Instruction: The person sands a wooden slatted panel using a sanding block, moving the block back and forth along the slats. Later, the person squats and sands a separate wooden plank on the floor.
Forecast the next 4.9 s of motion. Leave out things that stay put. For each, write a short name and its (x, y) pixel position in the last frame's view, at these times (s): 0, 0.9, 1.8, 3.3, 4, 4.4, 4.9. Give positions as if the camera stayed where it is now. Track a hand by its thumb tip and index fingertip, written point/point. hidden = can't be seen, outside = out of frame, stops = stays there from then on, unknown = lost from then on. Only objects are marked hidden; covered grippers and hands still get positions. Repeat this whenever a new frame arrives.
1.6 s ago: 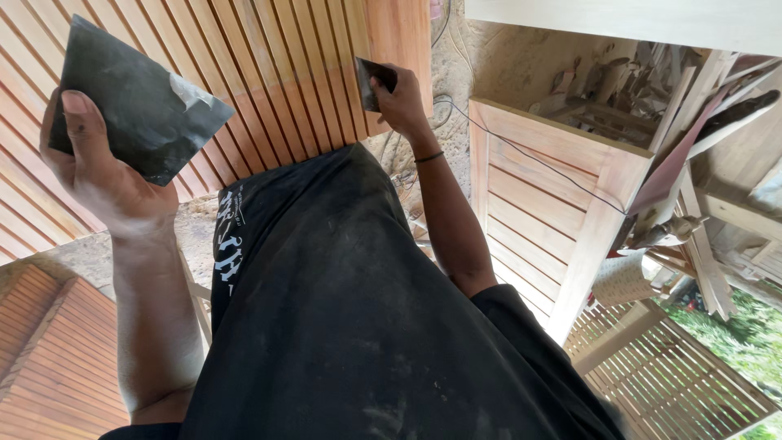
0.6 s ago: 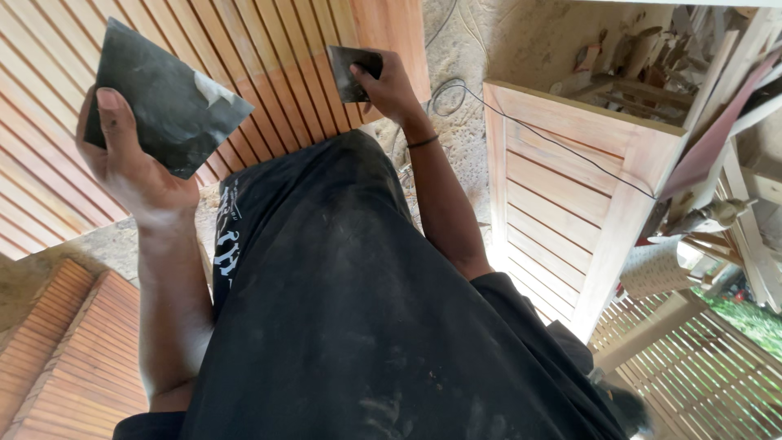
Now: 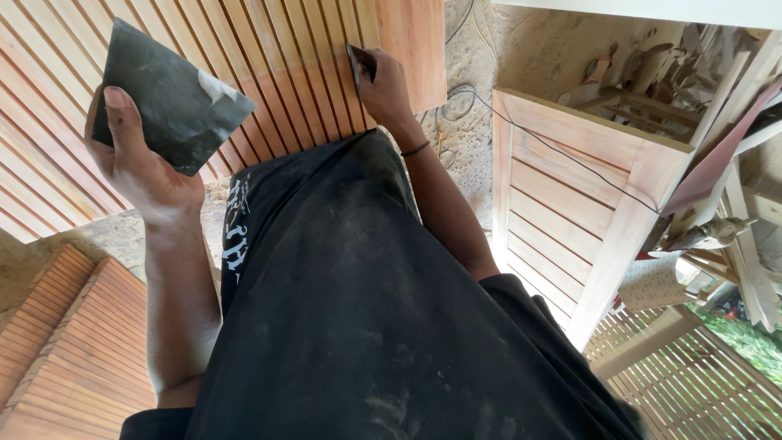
large dark scraper plate with putty: (170, 99) (181, 87) (309, 77) (101, 99) (140, 100) (149, 97) (160, 95)
small dark scraper blade: (360, 65) (362, 65) (385, 107) (364, 70) (350, 73) stops
left hand: (107, 95)/(140, 96) (120, 80)/(154, 80) (253, 57)/(285, 50) (26, 104)/(60, 97) (71, 95)/(115, 106) (85, 91)/(130, 111) (90, 81)/(134, 97)
right hand: (362, 63)/(359, 58) (364, 60)/(361, 53) (404, 138)/(384, 113) (362, 65)/(360, 66) (349, 70)/(349, 67) (345, 71)/(345, 70) (353, 67)/(353, 64)

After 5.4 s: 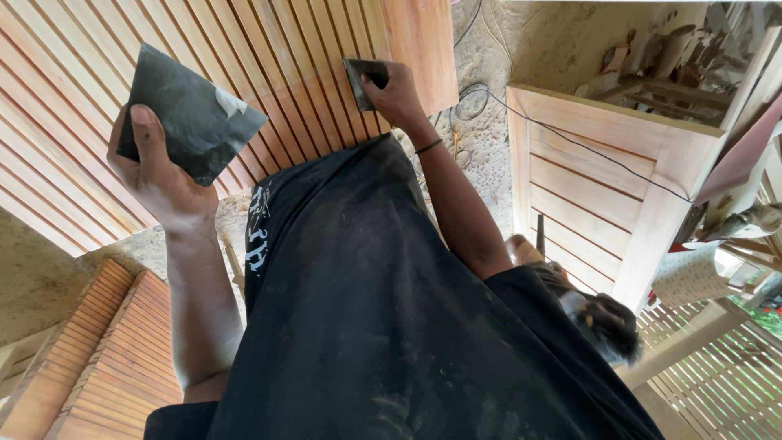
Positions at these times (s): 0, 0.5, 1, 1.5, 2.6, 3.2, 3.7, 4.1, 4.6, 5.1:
large dark scraper plate with putty: (189, 116) (188, 112) (180, 118) (192, 109) (191, 110) (226, 172) (366, 186) (333, 190) (167, 256) (236, 214)
small dark scraper blade: (363, 81) (355, 87) (351, 86) (341, 86) (352, 85) (469, 78) (492, 143) (421, 144) (350, 89) (350, 183)
left hand: (130, 112)/(167, 124) (132, 112)/(159, 107) (126, 118)/(155, 121) (138, 108)/(158, 100) (141, 110)/(158, 102) (225, 229)/(192, 192) (332, 189)/(340, 155) (281, 202)/(305, 187) (161, 283)/(149, 280) (199, 228)/(189, 205)
right hand: (360, 73)/(361, 73) (355, 81)/(353, 78) (350, 81)/(350, 81) (342, 91)/(337, 81) (349, 79)/(350, 78) (485, 75)/(479, 56) (503, 156)/(507, 143) (432, 162)/(414, 154) (354, 92)/(343, 82) (358, 198)/(338, 201)

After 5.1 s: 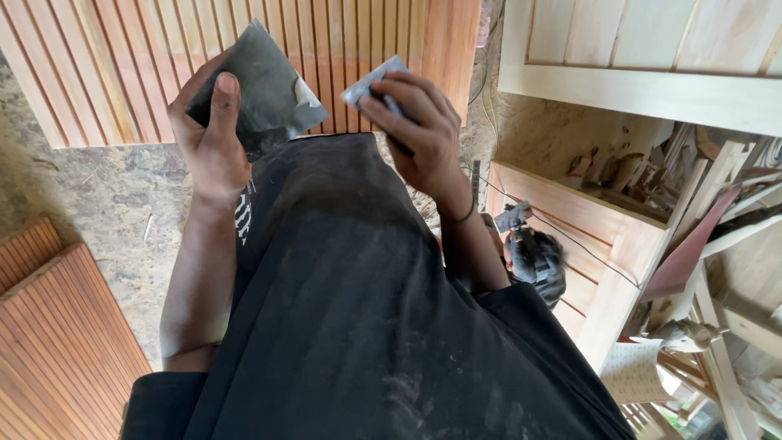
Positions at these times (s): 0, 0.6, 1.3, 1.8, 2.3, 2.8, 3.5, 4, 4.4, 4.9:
large dark scraper plate with putty: (260, 95) (279, 93) (88, 60) outside (158, 11) (158, 2) (164, 11) (179, 6) (169, 14) (169, 6)
small dark scraper blade: (379, 93) (374, 117) (402, 82) (392, 85) (369, 76) (360, 72) (365, 76) (352, 77) (350, 74) (346, 77)
left hand: (222, 89)/(220, 67) (247, 72)/(259, 62) (36, 41)/(69, 38) (124, 4)/outside outside outside outside outside outside outside
right hand: (378, 119)/(365, 101) (370, 153)/(349, 135) (408, 77)/(403, 62) (390, 79)/(389, 74) (372, 71)/(367, 71) (361, 77)/(360, 72) (366, 75)/(364, 76) (355, 76)/(354, 76) (351, 78)/(350, 73) (346, 78)/(347, 81)

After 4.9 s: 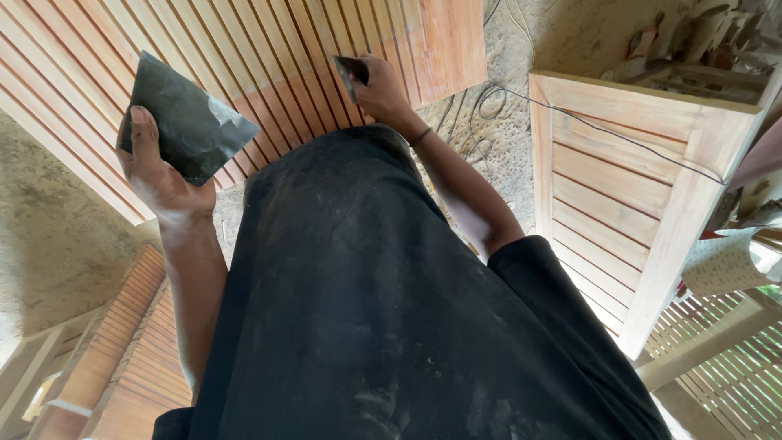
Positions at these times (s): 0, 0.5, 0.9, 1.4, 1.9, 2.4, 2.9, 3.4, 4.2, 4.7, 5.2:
large dark scraper plate with putty: (186, 120) (192, 116) (201, 116) (204, 120) (269, 86) (227, 93) (229, 98) (136, 102) (168, 118) (174, 114) (176, 116)
small dark scraper blade: (351, 75) (353, 65) (362, 67) (356, 73) (340, 101) (353, 95) (327, 99) (367, 56) (344, 75) stops
left hand: (133, 111)/(159, 93) (143, 108)/(167, 87) (149, 105)/(176, 89) (157, 110)/(182, 99) (222, 70)/(244, 55) (174, 93)/(179, 55) (188, 88)/(223, 84) (137, 119)/(76, 100) (135, 139)/(115, 108) (163, 137)/(123, 108) (168, 138)/(126, 111)
right hand: (352, 76)/(353, 78) (356, 65)/(356, 65) (359, 64)/(359, 62) (354, 69)/(355, 64) (355, 108)/(331, 83) (361, 121)/(329, 98) (326, 130)/(295, 110) (367, 52)/(358, 49) (343, 74)/(347, 81) stops

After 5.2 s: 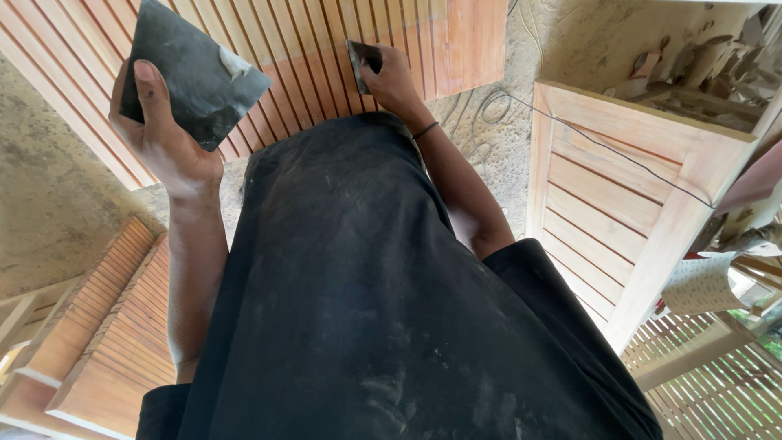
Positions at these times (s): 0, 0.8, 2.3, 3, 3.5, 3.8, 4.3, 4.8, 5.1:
large dark scraper plate with putty: (193, 77) (201, 78) (188, 88) (201, 87) (203, 86) (202, 83) (217, 77) (253, 73) (211, 87)
small dark scraper blade: (363, 64) (365, 60) (348, 67) (349, 63) (352, 63) (347, 60) (360, 58) (349, 96) (356, 86)
left hand: (181, 100)/(142, 65) (188, 106)/(151, 68) (174, 111)/(142, 76) (187, 103)/(155, 70) (169, 95)/(166, 68) (162, 92)/(164, 73) (166, 68)/(189, 49) (194, 57)/(226, 60) (145, 76)/(179, 80)
right hand: (362, 60)/(361, 64) (362, 59)/(366, 64) (349, 64)/(349, 62) (348, 57)/(351, 60) (354, 57)/(360, 64) (348, 56)/(350, 58) (364, 54)/(356, 45) (359, 105)/(330, 86) (370, 108)/(341, 89)

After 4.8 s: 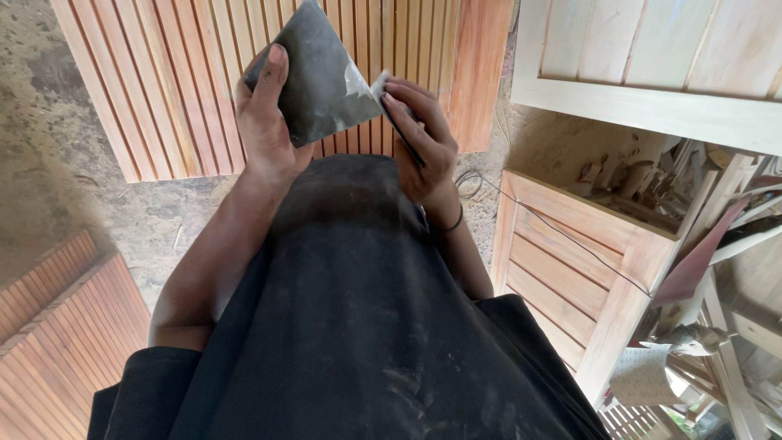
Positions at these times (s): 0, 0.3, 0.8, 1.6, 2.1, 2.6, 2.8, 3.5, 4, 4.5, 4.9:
large dark scraper plate with putty: (315, 78) (281, 79) (287, 89) (181, 96) (171, 99) (172, 95) (174, 96) (148, 128) (206, 238) (223, 238) (222, 235)
small dark scraper blade: (393, 110) (400, 104) (380, 106) (360, 114) (353, 115) (358, 114) (356, 116) (370, 77) (369, 81) (361, 83) (358, 93)
left hand: (274, 53)/(296, 64) (234, 55)/(255, 67) (264, 60)/(273, 106) (127, 92)/(122, 85) (145, 107)/(139, 80) (121, 91)/(120, 86) (121, 92)/(122, 84) (130, 155)/(93, 117) (214, 252)/(175, 254) (241, 258)/(198, 256) (231, 244)/(195, 250)
right hand: (397, 121)/(384, 96) (405, 126)/(390, 102) (366, 138)/(346, 115) (358, 108)/(362, 120) (353, 108)/(356, 121) (355, 106)/(357, 115) (355, 108)/(359, 120) (378, 83)/(373, 74) (384, 98)/(361, 98) (368, 99)/(354, 98) (368, 93)/(364, 98)

